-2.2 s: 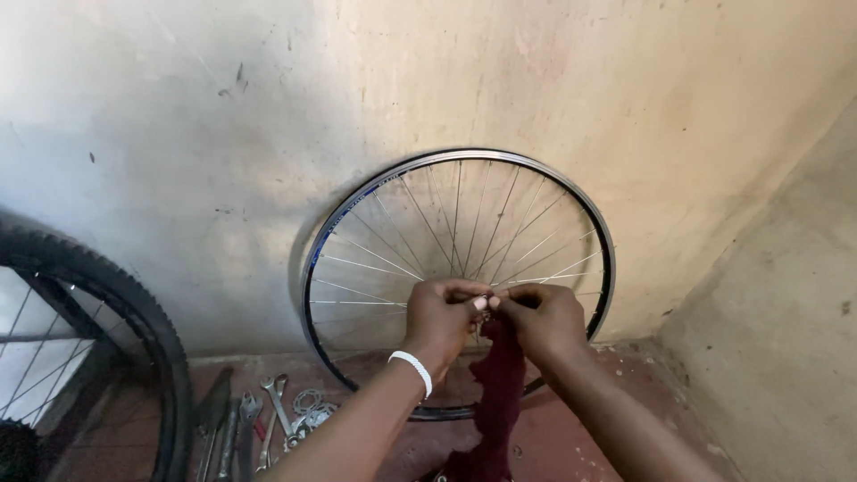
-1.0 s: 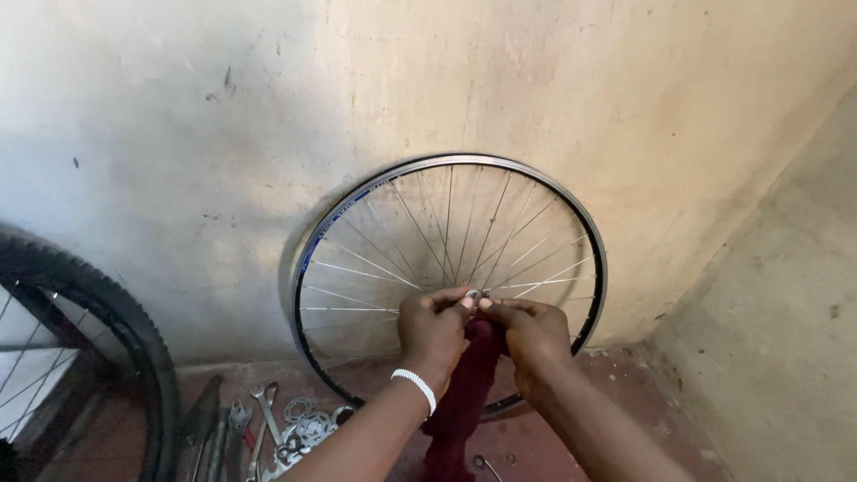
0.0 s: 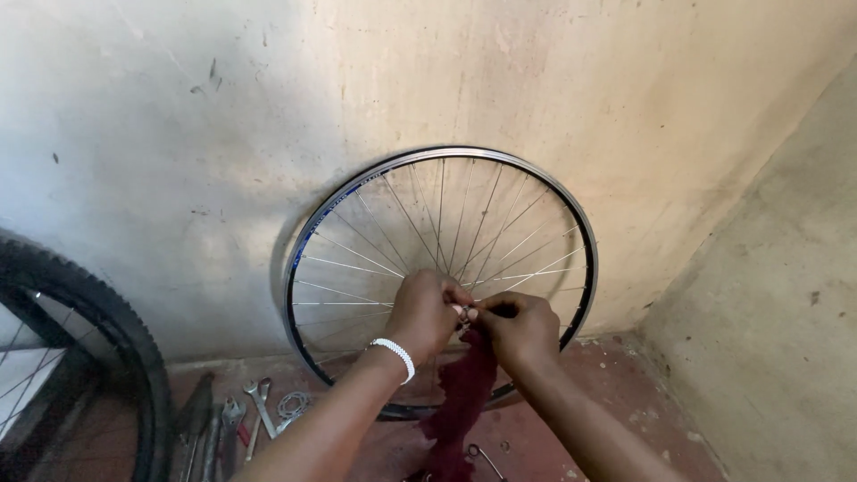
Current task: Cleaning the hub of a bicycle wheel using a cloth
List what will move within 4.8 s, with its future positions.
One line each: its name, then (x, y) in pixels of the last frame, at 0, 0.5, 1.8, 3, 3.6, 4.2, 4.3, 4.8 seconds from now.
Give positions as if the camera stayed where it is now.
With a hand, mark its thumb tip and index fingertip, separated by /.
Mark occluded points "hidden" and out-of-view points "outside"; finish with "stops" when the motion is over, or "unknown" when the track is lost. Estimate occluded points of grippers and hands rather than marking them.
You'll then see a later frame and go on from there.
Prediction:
maroon cloth: (461, 399) (460, 394) (467, 399) (460, 380) (453, 384) (463, 385) (470, 390) (482, 397)
small metal bearing ring: (467, 311) (468, 300) (470, 311) (453, 315) (459, 315) (455, 304) (457, 303) (463, 293)
left hand: (464, 309)/(473, 303) (466, 304)/(468, 291) (469, 316)/(477, 303) (458, 300)/(453, 295) (465, 304)/(465, 304) (458, 288)/(456, 283) (455, 289)/(454, 283) (462, 299)/(463, 285)
right hand: (471, 313)/(475, 306) (467, 311)/(470, 300) (480, 314)/(480, 302) (479, 281)/(480, 281) (483, 292)/(492, 311) (456, 298)/(451, 277) (459, 295)/(457, 275) (471, 295)/(474, 287)

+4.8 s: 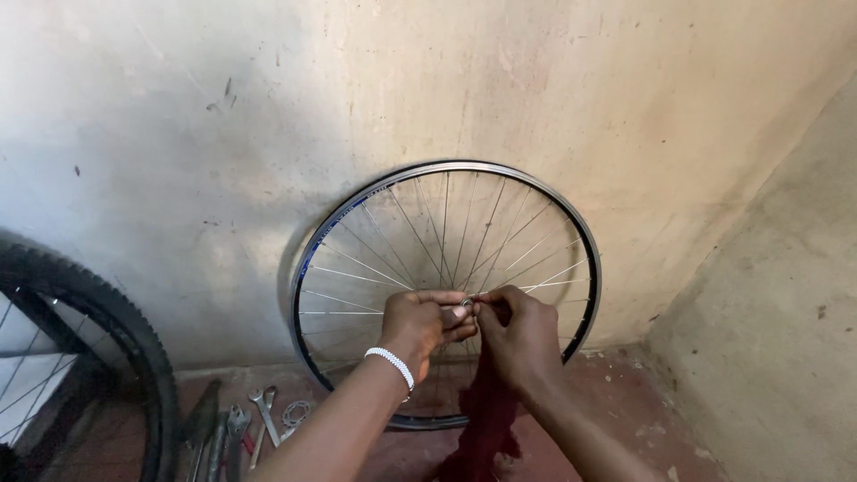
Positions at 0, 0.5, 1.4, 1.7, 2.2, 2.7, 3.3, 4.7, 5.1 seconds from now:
maroon cloth: (486, 408) (483, 409) (464, 409) (491, 406) (476, 415) (481, 413) (480, 415) (484, 407) (473, 405)

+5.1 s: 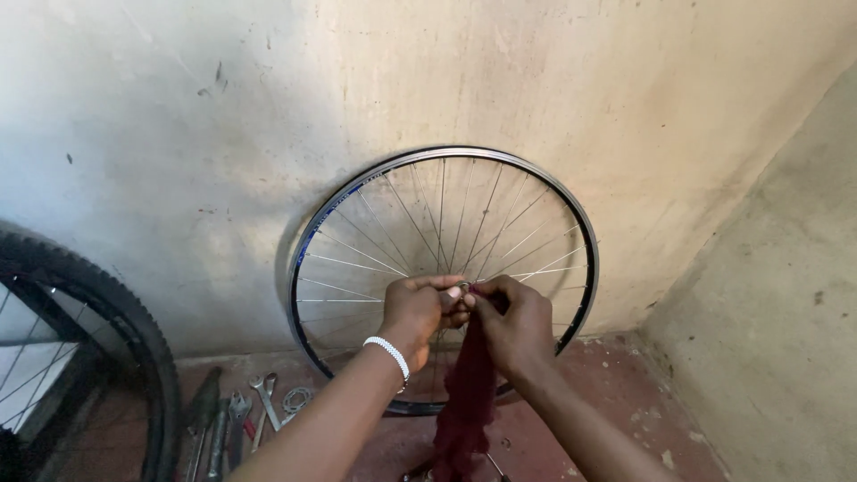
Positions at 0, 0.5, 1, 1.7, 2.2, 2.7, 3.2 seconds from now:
maroon cloth: (467, 391) (469, 387) (465, 390) (473, 395) (478, 393) (475, 393) (491, 397)

